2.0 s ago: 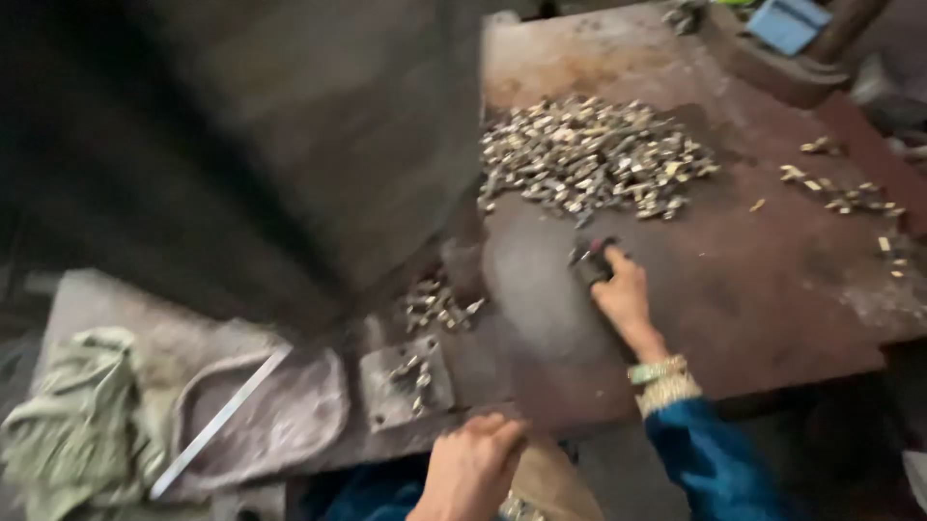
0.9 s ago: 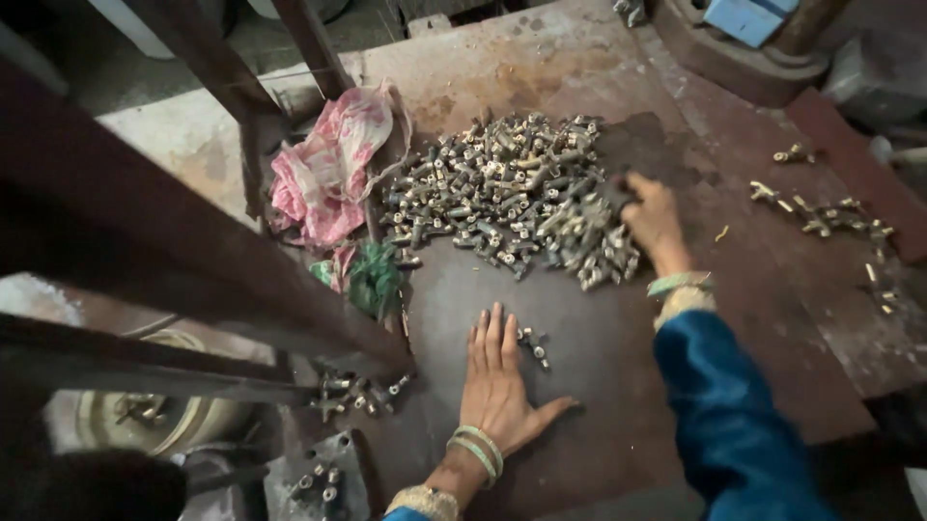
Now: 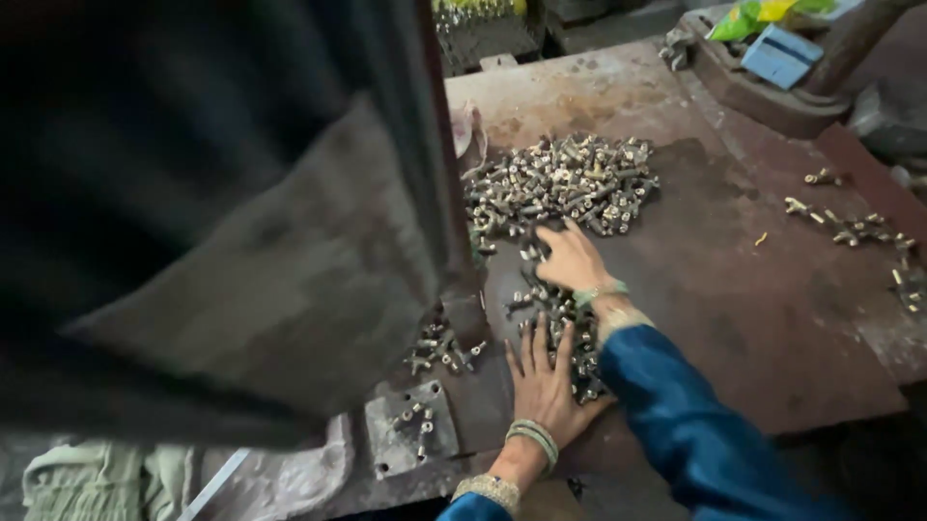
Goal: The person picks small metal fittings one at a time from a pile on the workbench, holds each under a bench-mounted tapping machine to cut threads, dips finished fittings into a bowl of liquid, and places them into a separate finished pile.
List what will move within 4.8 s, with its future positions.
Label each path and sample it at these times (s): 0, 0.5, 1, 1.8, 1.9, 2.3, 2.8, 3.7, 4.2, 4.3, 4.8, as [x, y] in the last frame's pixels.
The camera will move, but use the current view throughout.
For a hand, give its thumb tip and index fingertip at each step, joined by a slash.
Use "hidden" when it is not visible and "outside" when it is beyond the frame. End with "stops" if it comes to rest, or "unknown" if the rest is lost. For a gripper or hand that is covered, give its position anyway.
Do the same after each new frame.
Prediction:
bunch of small metal fittings: [568, 340] [573, 342] [581, 353] [572, 345] [588, 355] [573, 366] [576, 361] [558, 375] stops
small brass fitting: [424, 433] [424, 433] [424, 433] [424, 433] [424, 433] [424, 433] [424, 433] [436, 411] [413, 359] [403, 357] [418, 348]
left hand: [613, 400]/[565, 319] [615, 396]/[556, 313] [609, 407]/[549, 326] [600, 394]/[543, 318] [606, 415]/[558, 332] [600, 432]/[534, 351] [595, 437]/[521, 355] outside/[387, 505] [387, 405]/[367, 384] [375, 403]/[351, 377] [501, 430]/[501, 403]
right hand: [540, 259]/[541, 227] [525, 229]/[506, 202] [536, 263]/[518, 252] [526, 286]/[507, 265] [537, 304]/[525, 289] [554, 298]/[540, 280] [614, 298]/[614, 277] [465, 433]/[423, 410] [422, 385]/[411, 358] [414, 382]/[404, 355] [435, 400]/[422, 355]

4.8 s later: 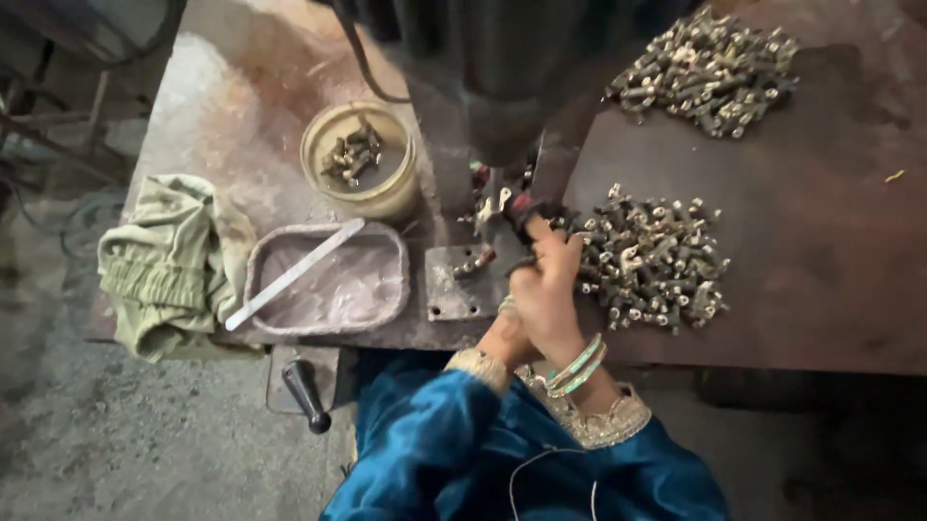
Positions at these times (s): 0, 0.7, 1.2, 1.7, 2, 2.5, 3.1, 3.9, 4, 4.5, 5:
small brass fitting: [469, 266] [469, 266] [469, 266] [469, 266] [469, 266] [469, 266] [469, 266] [469, 266] [469, 266] [450, 276] [458, 258]
small brass fitting: hidden [521, 329] [492, 284] [445, 293] stops
thin metal pin: hidden hidden hidden hidden hidden hidden [381, 280] [452, 313] [448, 315] hidden hidden
left hand: [552, 313]/[558, 289] [523, 335]/[530, 313] [488, 313]/[502, 269] [548, 274]/[548, 268] [554, 286]/[551, 280] [370, 287]/[369, 278] [385, 283]/[386, 276] [456, 325]/[447, 313] [445, 317]/[437, 305] [446, 295]/[437, 268] [442, 285]/[419, 239]
right hand: [514, 257]/[513, 208] [511, 217]/[485, 193] [528, 227]/[496, 188] [530, 241]/[497, 200] [535, 246]/[506, 205] [527, 254]/[521, 206] [522, 254]/[511, 209] [510, 242]/[496, 211] [507, 245]/[491, 210] [513, 250]/[505, 221] [515, 245]/[499, 212]

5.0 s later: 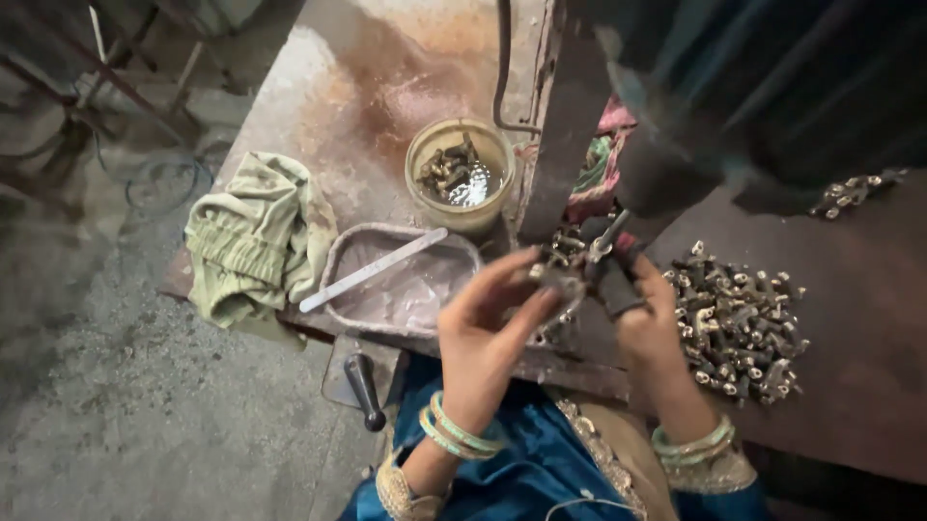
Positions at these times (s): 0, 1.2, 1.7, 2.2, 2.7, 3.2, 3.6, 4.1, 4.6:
small brass fitting: [556, 278] [589, 258] [583, 238] [572, 251] [593, 238] [598, 230] [589, 237] [597, 233] [604, 243]
small brass fitting: hidden hidden hidden hidden hidden [599, 308] [579, 310] [553, 313] [553, 313]
left hand: [551, 302]/[535, 253] [583, 283]/[583, 250] [614, 364]/[615, 355] [629, 340]/[627, 316] [579, 352]/[609, 316] [565, 346]/[596, 316] [536, 340]/[539, 310] [634, 323]/[638, 318] [450, 300]/[450, 293]
right hand: [607, 275]/[598, 240] [593, 293]/[590, 253] [601, 285]/[588, 252] [606, 280]/[597, 243] [619, 269]/[593, 245] [622, 267]/[597, 247] [618, 267]/[591, 239] [627, 277]/[608, 236] [612, 297]/[609, 238]

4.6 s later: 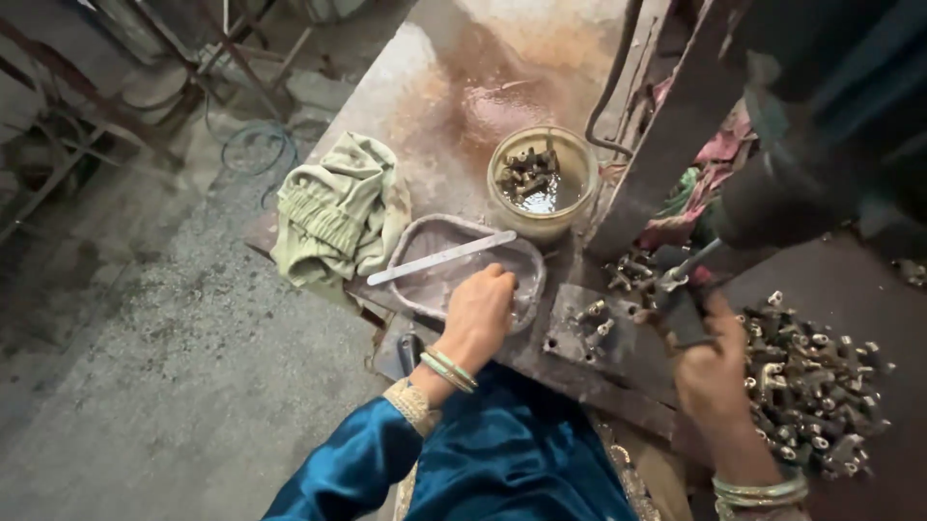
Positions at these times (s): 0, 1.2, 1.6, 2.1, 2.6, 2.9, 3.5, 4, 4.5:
small brass fitting: [589, 313] [589, 313] [596, 310] [605, 306] [655, 279] [627, 312] [621, 328] [665, 289] [659, 276]
left hand: [506, 303]/[508, 297] [594, 364]/[594, 345] [602, 338]/[616, 321] [598, 321]/[597, 297] [645, 299]/[637, 239] [589, 306]/[624, 275] [577, 296]/[591, 268] [647, 307]/[634, 255] [637, 295]/[628, 245]
right hand: [672, 334]/[681, 274] [670, 322]/[670, 270] [667, 310]/[659, 275] [662, 316]/[660, 269] [670, 309]/[666, 268] [653, 369]/[663, 323] [665, 368]/[657, 315] [663, 318]/[673, 288] [655, 326]/[667, 285]

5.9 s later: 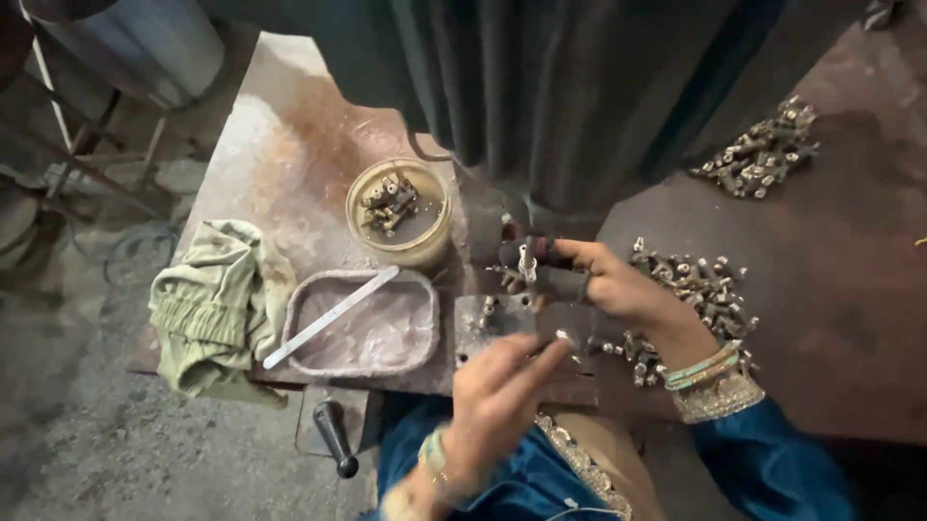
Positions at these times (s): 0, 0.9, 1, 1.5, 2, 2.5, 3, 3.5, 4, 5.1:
small brass fitting: [526, 265] [527, 267] [528, 263] [542, 266] [544, 271] [527, 266] [528, 266] [531, 268] [526, 271] hidden
small brass fitting: [487, 307] [487, 307] [487, 307] [487, 307] [487, 307] [487, 307] [483, 310] [481, 342] [489, 312] [514, 304]
small brass fitting: [565, 343] [484, 341] stops
thin metal pin: hidden hidden hidden hidden [405, 328] [472, 361] hidden hidden hidden hidden
left hand: [545, 355]/[555, 326] [577, 331]/[578, 323] [584, 324]/[584, 326] [403, 339]/[406, 328] [403, 331]/[404, 320] [472, 381]/[467, 368] [479, 343]/[469, 325] [480, 352]/[472, 326] [466, 328]/[450, 287] [499, 330]/[486, 296]
right hand: [544, 281]/[518, 256] [563, 299]/[526, 273] [550, 291]/[522, 265] [551, 312]/[552, 266] [558, 307]/[544, 272] [552, 314]/[538, 259] [537, 296]/[525, 273] [544, 307]/[533, 264] [556, 313]/[548, 269] [548, 347]/[528, 294]

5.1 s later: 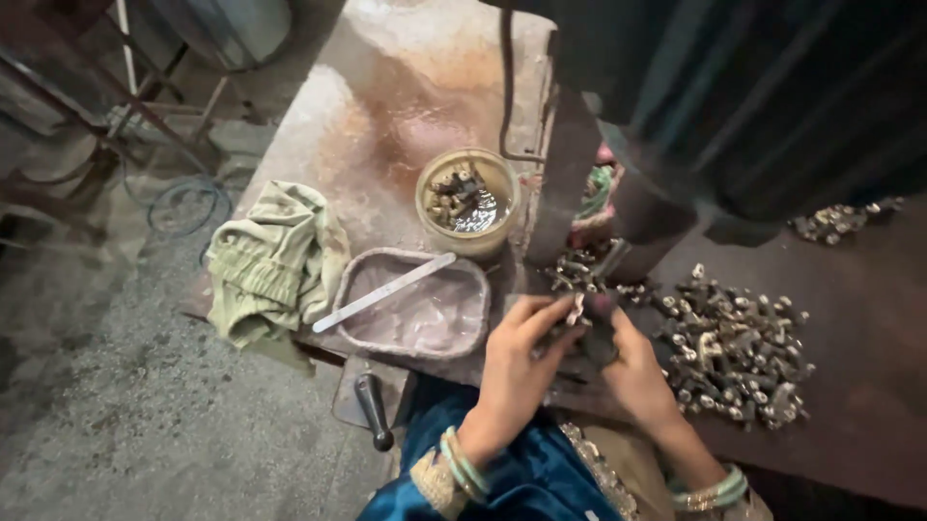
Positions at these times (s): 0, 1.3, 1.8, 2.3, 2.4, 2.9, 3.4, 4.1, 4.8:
small brass fitting: [577, 308] [594, 274] [599, 274] [599, 271] [600, 272] [613, 276] [615, 276] [597, 269] [604, 283]
small brass fitting: hidden [642, 377] [588, 350] [574, 346] [572, 345] [560, 341] stops
left hand: [577, 332]/[571, 295] [629, 394]/[628, 360] [580, 373]/[597, 345] [553, 360]/[561, 328] [557, 345]/[564, 316] [627, 401]/[625, 381] [462, 326]/[463, 322] [509, 364]/[505, 351] [526, 354]/[538, 329]
right hand: [606, 357]/[594, 301] [632, 306]/[594, 272] [619, 300]/[590, 276] [620, 301]/[589, 279] [630, 306]/[593, 273] [645, 335]/[626, 274] [619, 316]/[617, 275] [610, 320]/[599, 281] [616, 323]/[605, 273]

